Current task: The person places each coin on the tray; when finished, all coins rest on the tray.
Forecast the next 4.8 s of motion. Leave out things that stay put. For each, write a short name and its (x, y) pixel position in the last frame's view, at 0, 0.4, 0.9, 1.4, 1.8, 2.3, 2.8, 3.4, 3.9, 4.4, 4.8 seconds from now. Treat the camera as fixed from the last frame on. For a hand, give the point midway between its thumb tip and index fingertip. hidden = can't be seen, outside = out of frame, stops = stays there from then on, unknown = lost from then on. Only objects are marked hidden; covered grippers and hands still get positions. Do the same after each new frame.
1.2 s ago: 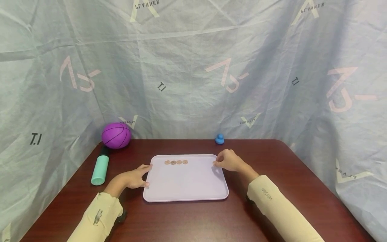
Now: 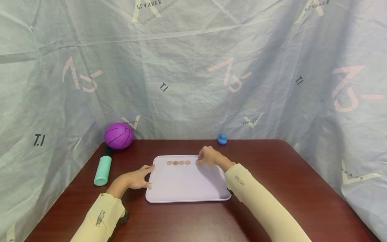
right hand: (200, 162) (197, 163) (196, 163) (196, 163) (198, 162) (211, 157) (228, 161) (229, 164) stops

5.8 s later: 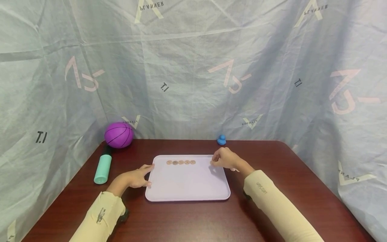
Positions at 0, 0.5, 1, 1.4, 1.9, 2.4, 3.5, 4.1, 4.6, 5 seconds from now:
copper coin: (212, 163) (201, 164) (191, 165) (184, 165) (176, 167) (170, 167) stops
right hand: (214, 163) (203, 165) (194, 165) (187, 165) (179, 167) (173, 169) (175, 166) (195, 163) (212, 162) (223, 163)

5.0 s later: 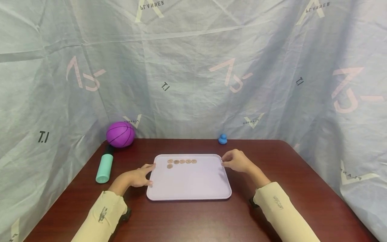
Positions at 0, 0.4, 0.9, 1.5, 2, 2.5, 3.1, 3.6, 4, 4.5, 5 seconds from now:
copper coin: (246, 170) (246, 170) (246, 170) (245, 170) (245, 170) (244, 173) (237, 170) (226, 165) (213, 165) (200, 164) (189, 164)
right hand: (224, 162) (235, 166) (245, 169) (247, 171) (248, 172) (246, 175) (240, 172) (228, 166) (215, 166) (202, 165) (191, 165)

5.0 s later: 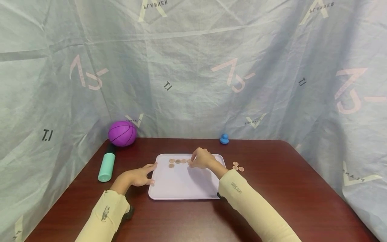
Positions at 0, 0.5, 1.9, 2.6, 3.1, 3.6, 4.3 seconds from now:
copper coin: (190, 163) (182, 164) (177, 166) stops
right hand: (193, 164) (185, 165) (181, 167) (196, 161) (217, 162) (231, 162) (242, 169)

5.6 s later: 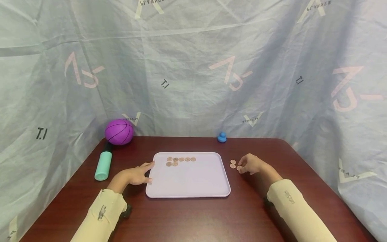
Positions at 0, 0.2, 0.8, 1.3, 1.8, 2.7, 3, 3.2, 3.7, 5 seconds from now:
copper coin: (239, 168) (238, 169) (226, 163) (212, 162) (200, 162) (186, 165) (183, 165) stops
right hand: (241, 170) (240, 170) (228, 163) (214, 162) (202, 163) (188, 166) (185, 166) (183, 165) (185, 166) (214, 160)

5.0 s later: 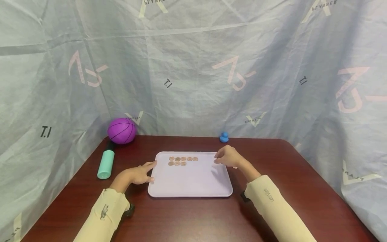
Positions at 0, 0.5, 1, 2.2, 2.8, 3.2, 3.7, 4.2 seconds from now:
copper coin: (235, 167) (235, 167) (235, 167) (235, 168) (236, 168) (235, 169) (233, 169) (224, 163)
right hand: (217, 160) (229, 161) (236, 165) (237, 170) (238, 169) (237, 172) (234, 170) (225, 164)

